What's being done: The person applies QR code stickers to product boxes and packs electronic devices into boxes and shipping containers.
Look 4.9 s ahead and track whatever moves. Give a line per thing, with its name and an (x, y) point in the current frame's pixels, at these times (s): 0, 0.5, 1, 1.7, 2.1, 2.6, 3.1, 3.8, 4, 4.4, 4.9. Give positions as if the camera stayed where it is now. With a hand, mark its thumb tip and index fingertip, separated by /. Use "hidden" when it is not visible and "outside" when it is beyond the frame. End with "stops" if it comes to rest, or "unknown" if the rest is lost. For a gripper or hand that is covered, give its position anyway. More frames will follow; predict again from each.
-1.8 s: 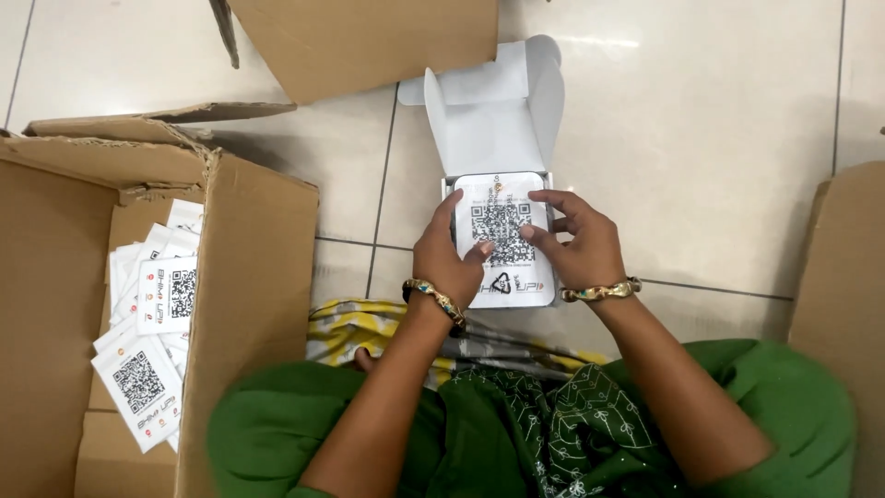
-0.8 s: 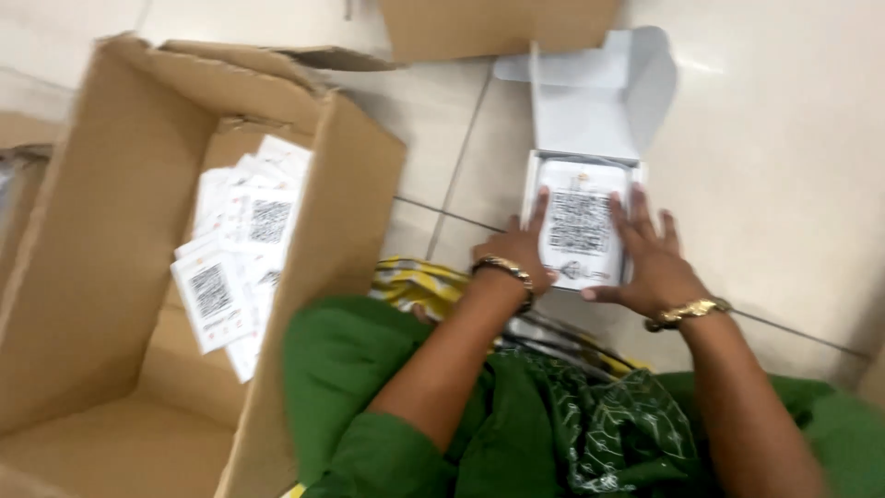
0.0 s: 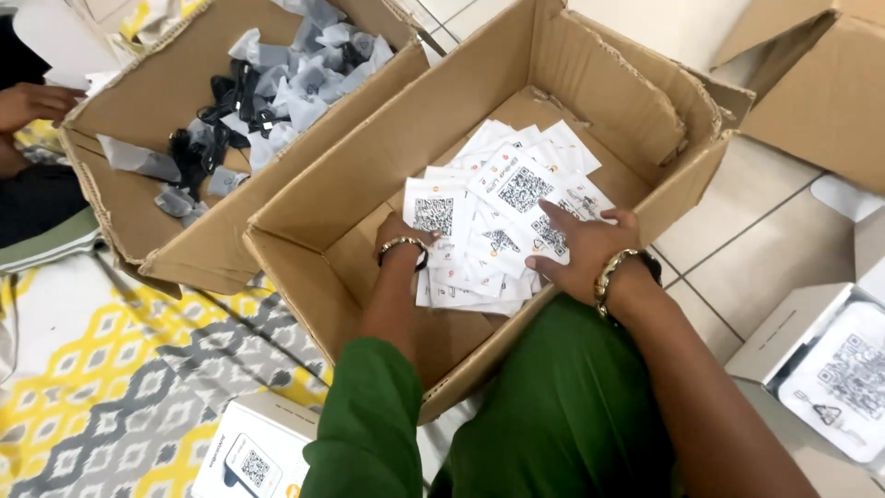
white product box: (830, 367) (830, 367) (830, 367) (830, 367) (794, 410) outside outside (883, 452) (857, 423) (853, 412) outside
white QR code sticker card: (434, 219) (847, 284) (788, 356) (782, 424) (782, 424) (782, 424) (782, 424) hidden hidden hidden hidden
left hand: (441, 235)/(397, 223) (755, 294)/(763, 190) (751, 376)/(776, 318) (790, 342)/(768, 311) (742, 392)/(750, 332) (842, 412)/(868, 296) (787, 432)/(879, 366) (706, 366)/(786, 368) (710, 366)/(750, 339) (714, 413)/(689, 402) (720, 423)/(752, 346)
right hand: (533, 267)/(548, 208) outside (826, 390)/(851, 383) outside (856, 365)/(837, 375) outside outside outside/(841, 427) (866, 486)/(867, 420) (786, 466)/(779, 452) (764, 467)/(875, 427)

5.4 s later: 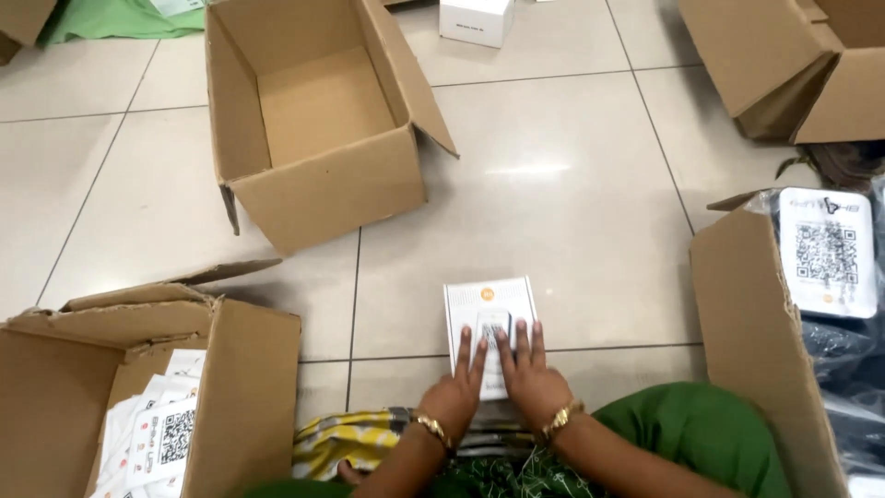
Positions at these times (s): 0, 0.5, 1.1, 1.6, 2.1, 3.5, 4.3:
white product box: (491, 332) (541, 118) hidden hidden hidden hidden hidden
white product box: hidden hidden outside outside outside (483, 371) (483, 357)
left hand: (460, 391)/(481, 341) (522, 354)/(518, 309) outside outside outside (526, 430)/(526, 400) (513, 429)/(510, 407)
right hand: (534, 368)/(503, 331) (535, 355)/(535, 312) outside outside outside/(386, 407) (535, 415)/(534, 390) (500, 395)/(484, 350)

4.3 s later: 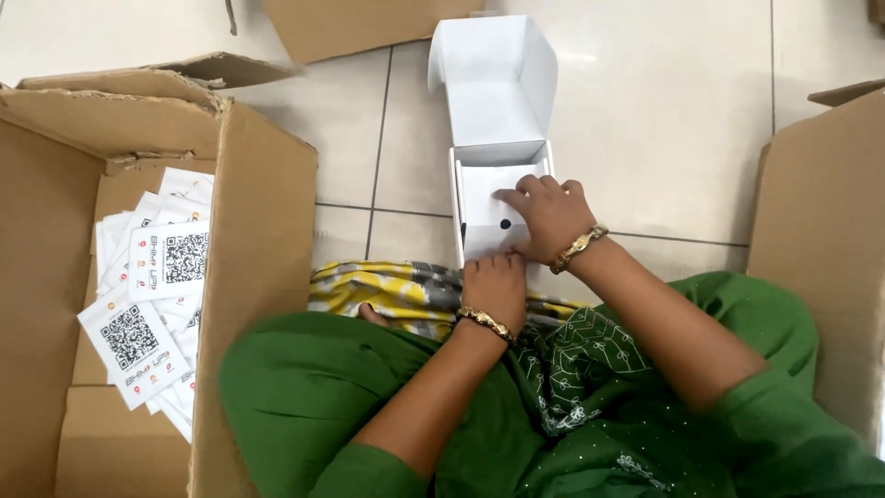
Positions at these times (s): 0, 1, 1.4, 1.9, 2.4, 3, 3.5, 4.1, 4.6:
white product box: (503, 201) (489, 216) (497, 201) stops
plastic-wrapped QR speaker device: hidden outside outside outside (630, 326) (519, 191) (498, 190) (494, 204) (446, 237)
left hand: (515, 280)/(515, 260) (485, 307)/(480, 259) (704, 365)/(711, 321) (692, 315)/(676, 261) (614, 264)/(603, 214) (492, 217)/(453, 154) (479, 264)/(452, 166) (482, 256)/(452, 194) (184, 341)/(105, 374)
right hand: (509, 246)/(501, 198) (549, 254)/(537, 228) outside outside (746, 360)/(764, 163) (532, 176)/(556, 139) (519, 259)/(526, 166) (529, 248)/(533, 172) (180, 304)/(152, 264)

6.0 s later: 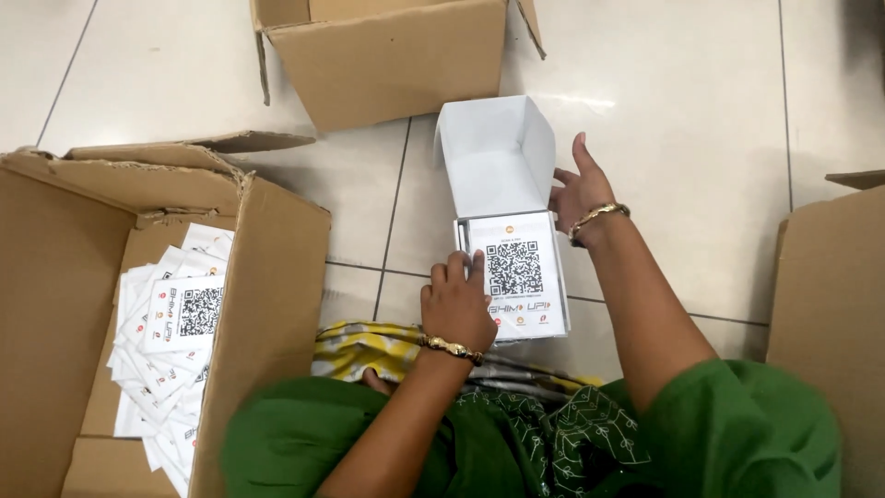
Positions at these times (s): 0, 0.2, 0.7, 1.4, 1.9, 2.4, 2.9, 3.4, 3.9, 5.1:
white product box: (509, 266) (513, 268) (534, 271) (522, 287) (516, 275) (505, 257) (530, 289) (641, 142) hidden hidden
white QR code sticker card: (514, 274) (527, 294) (527, 294) hidden hidden hidden hidden hidden hidden hidden
left hand: (486, 305)/(476, 256) (486, 305)/(477, 259) (492, 298)/(458, 208) (461, 311)/(481, 253) (504, 348)/(486, 337) (479, 320)/(486, 254) (490, 335)/(511, 286) (582, 232)/(613, 182) outside outside
right hand: (579, 136)/(553, 172) (590, 136)/(550, 130) (573, 263)/(576, 203) (619, 319)/(563, 263) (558, 350)/(558, 312) (544, 303)/(535, 253) (571, 347)/(564, 297) (636, 264)/(647, 238) (515, 346)/(516, 303) outside

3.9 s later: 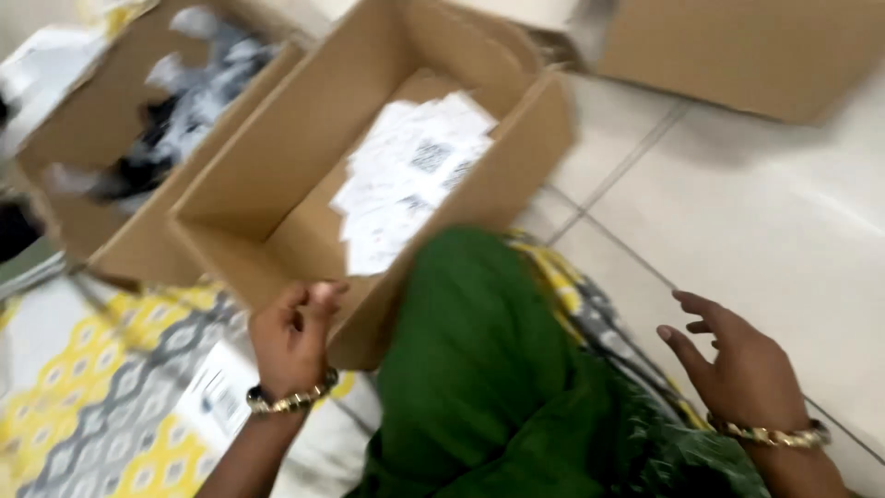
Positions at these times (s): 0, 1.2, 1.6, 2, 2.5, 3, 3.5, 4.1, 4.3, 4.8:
white product box: (221, 397) (191, 460) (608, 314) (741, 324) (744, 322) (750, 312) (724, 308) (723, 321) (727, 320) (707, 309)
left hand: (339, 297)/(338, 290) outside/(164, 415) (592, 297)/(614, 177) (667, 375)/(668, 279) (665, 429)/(672, 417) (665, 395)/(702, 369) (675, 385)/(690, 368) (681, 358)/(672, 349) (649, 350)/(657, 337) (658, 345)/(683, 303)
right hand: (655, 338)/(677, 305) (356, 494)/(375, 307) (650, 397)/(658, 325) (738, 362)/(706, 382) (773, 395)/(765, 385) (853, 352)/(803, 347) (767, 286)/(787, 260) (697, 353)/(707, 332) (700, 360)/(710, 333) (713, 326)/(714, 311)

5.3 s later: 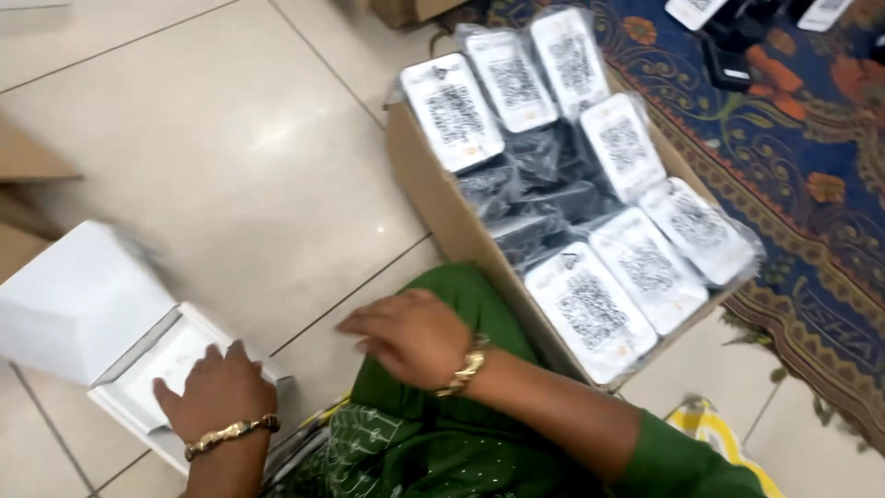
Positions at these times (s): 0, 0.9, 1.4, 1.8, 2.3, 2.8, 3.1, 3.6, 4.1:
white product box: (180, 380) (212, 374) stops
plastic-wrapped QR speaker device: (590, 313) (616, 320) (650, 331) (649, 308) (502, 475) outside outside (246, 403) (200, 399)
left hand: (263, 370)/(245, 352) (575, 337)/(552, 262) (616, 321)/(590, 291) (607, 322)/(577, 296) (453, 480)/(449, 393) outside/(254, 483) outside/(263, 464) (206, 406)/(217, 402) (190, 430)/(119, 412)
right hand: (370, 342)/(346, 328) (570, 300)/(569, 259) (625, 300)/(617, 255) (681, 297)/(658, 240) (476, 409)/(430, 348) (345, 419)/(318, 391) (338, 411)/(320, 424) (241, 340)/(261, 356) (232, 344)/(223, 286)

